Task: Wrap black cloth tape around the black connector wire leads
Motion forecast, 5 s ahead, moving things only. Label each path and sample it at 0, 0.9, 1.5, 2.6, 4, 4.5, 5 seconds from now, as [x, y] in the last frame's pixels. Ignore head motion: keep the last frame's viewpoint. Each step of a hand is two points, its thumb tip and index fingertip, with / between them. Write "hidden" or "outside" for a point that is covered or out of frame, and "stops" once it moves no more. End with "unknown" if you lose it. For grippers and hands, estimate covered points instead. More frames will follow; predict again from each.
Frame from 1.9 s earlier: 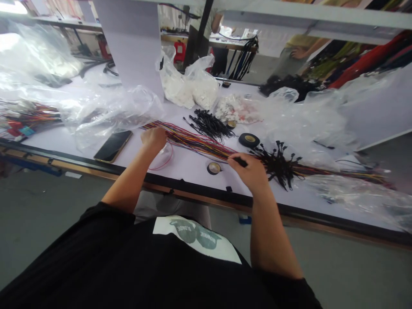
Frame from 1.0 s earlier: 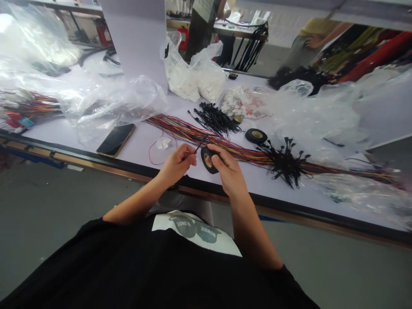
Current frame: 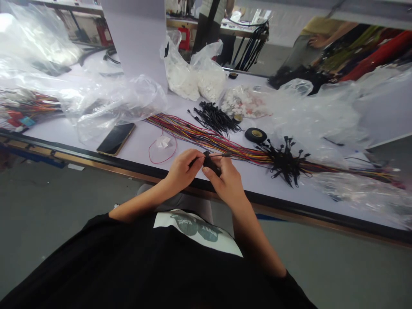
black cloth tape roll: [211, 165] [215, 154] [209, 183] [196, 159] [200, 184] [202, 149] [191, 150]
black connector wire lead: [211, 155] [211, 157] [215, 161] [218, 160] [218, 165] [217, 161] [223, 160]
left hand: [202, 158]/[203, 162] [209, 160]/[200, 164] [208, 161]/[205, 165] [203, 183]/[207, 162] [196, 206]/[206, 170] [202, 162]/[201, 165] [201, 166]/[204, 160]
right hand: [203, 167]/[206, 157] [209, 162]/[208, 155] [216, 157]/[219, 164] [214, 156]/[219, 163] [209, 161]/[214, 168] [204, 159]/[205, 162] [213, 154]/[214, 160]

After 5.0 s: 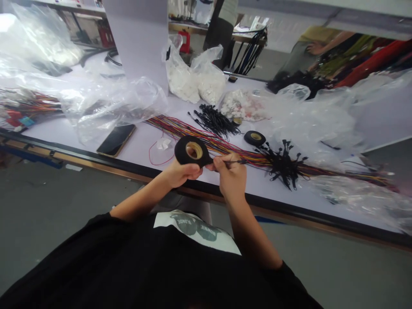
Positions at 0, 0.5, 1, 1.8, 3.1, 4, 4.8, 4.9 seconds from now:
black cloth tape roll: [192, 152] [209, 158] [203, 149] [203, 166] [207, 162] [196, 157] [206, 162] [205, 183]
black connector wire lead: [223, 162] [225, 166] [218, 164] [228, 163] [228, 162] [228, 166] [234, 166] [230, 167]
left hand: [202, 168]/[204, 162] [214, 169]/[206, 166] [211, 167]/[203, 156] [208, 177]/[204, 165] [208, 167]/[203, 164] [196, 155]/[205, 158] [208, 171]/[199, 167] [207, 171]/[200, 168]

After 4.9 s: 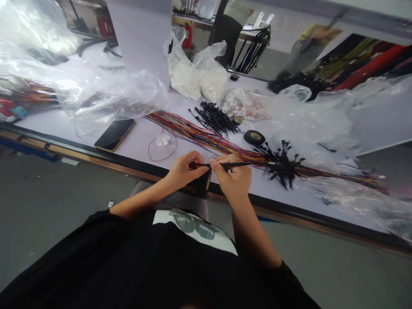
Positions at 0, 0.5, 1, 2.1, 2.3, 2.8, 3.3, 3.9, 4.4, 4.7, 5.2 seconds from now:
black cloth tape roll: [205, 180] [200, 147] [197, 150] [208, 172] [208, 163] [206, 163] [192, 157] [188, 170] [195, 170] [201, 165] [201, 158]
black connector wire lead: [230, 165] [229, 161] [232, 174] [224, 152] [203, 139] [199, 138] [210, 146] [203, 144] [206, 156] [206, 154] [193, 149]
left hand: [207, 168]/[200, 165] [207, 162]/[203, 163] [202, 164]/[199, 160] [205, 163]/[200, 165] [201, 154]/[193, 160] [198, 155]/[198, 157] [201, 160]/[198, 158] [203, 161]/[199, 163] [195, 164]/[192, 165] [188, 165]/[190, 165] [186, 165]/[187, 164]
right hand: [212, 158]/[216, 167] [209, 158]/[210, 161] [207, 161]/[208, 166] [201, 156]/[207, 162] [199, 161]/[198, 155] [201, 162]/[193, 156] [193, 161]/[197, 156] [197, 170]/[196, 163] [191, 165]/[190, 163] [194, 165]/[190, 162] [191, 163]/[189, 161]

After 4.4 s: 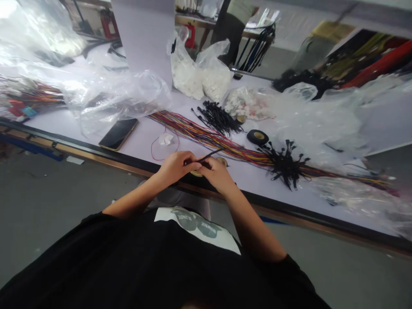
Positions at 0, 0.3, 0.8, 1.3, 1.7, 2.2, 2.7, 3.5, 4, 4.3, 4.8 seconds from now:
black cloth tape roll: [198, 170] [203, 164] [203, 158] [205, 155] [205, 157] [205, 157] [214, 149] [212, 151] [211, 152] [207, 150] [206, 149]
black connector wire lead: [209, 155] [208, 154] [195, 149] [187, 144] [198, 147] [194, 143] [204, 146] [225, 154] [272, 152] hidden hidden
left hand: [197, 164]/[194, 165] [190, 165]/[192, 164] [188, 165]/[189, 164] [188, 166]/[187, 161] [190, 163]/[188, 169] [192, 163]/[190, 168] [198, 168]/[196, 172] [203, 170]/[207, 161] [207, 124]/[206, 126] unknown
right hand: [194, 165]/[193, 162] [196, 164]/[192, 161] [193, 163]/[192, 161] [192, 163]/[189, 156] [194, 163]/[192, 160] [195, 161]/[194, 160] [205, 157]/[202, 145] [216, 151]/[222, 163] [257, 154]/[261, 151] [207, 163]/[200, 152] [208, 160]/[200, 151]

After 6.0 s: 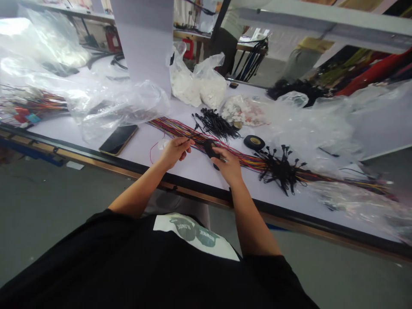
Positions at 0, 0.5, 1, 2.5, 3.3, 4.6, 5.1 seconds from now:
black cloth tape roll: [212, 152] [207, 156] [210, 159] [193, 156] [197, 185] [198, 157] [201, 154]
black connector wire lead: [197, 136] [205, 144] [211, 150] [201, 168] [210, 169] [214, 163] [214, 165]
left hand: [192, 142]/[194, 143] [199, 151]/[196, 150] [203, 156]/[200, 154] [196, 171]/[192, 170] [196, 191]/[196, 172] [199, 183]/[192, 169] [197, 169]/[192, 171]
right hand: [211, 157]/[210, 149] [208, 162]/[206, 153] [207, 163]/[205, 155] [195, 167]/[195, 166] [200, 166]/[205, 173] [205, 158]/[208, 167] [199, 163]/[201, 166]

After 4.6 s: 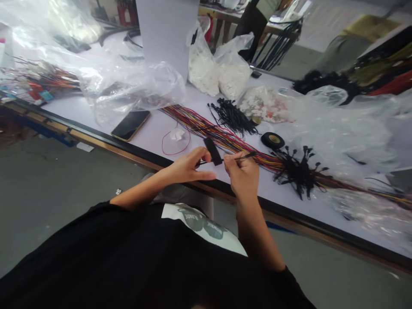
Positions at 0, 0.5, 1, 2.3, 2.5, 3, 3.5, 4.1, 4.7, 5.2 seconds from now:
black cloth tape roll: [213, 151] [215, 148] [202, 148] [204, 149] [203, 180] [208, 149] [202, 149] [211, 155] [209, 151] [207, 161]
black connector wire lead: [232, 160] [231, 162] [232, 163] [241, 164] [240, 165] [239, 169] [241, 172] [244, 165] [238, 166] [240, 163]
left hand: [215, 178]/[207, 164] [211, 164]/[206, 165] [207, 154]/[205, 157] [213, 161]/[207, 160] [201, 210]/[215, 170] [214, 165]/[209, 165] [202, 153]/[206, 160] [214, 168]/[212, 164] [211, 164]/[213, 166] [211, 168]/[213, 162]
right hand: [222, 153]/[223, 163] [215, 158]/[216, 162] [217, 158]/[219, 162] [222, 158]/[223, 163] [221, 159]/[224, 166] [215, 162]/[217, 162] [218, 162]/[220, 168] [223, 159]/[226, 169] [216, 162]/[216, 162] [220, 163]/[217, 164]

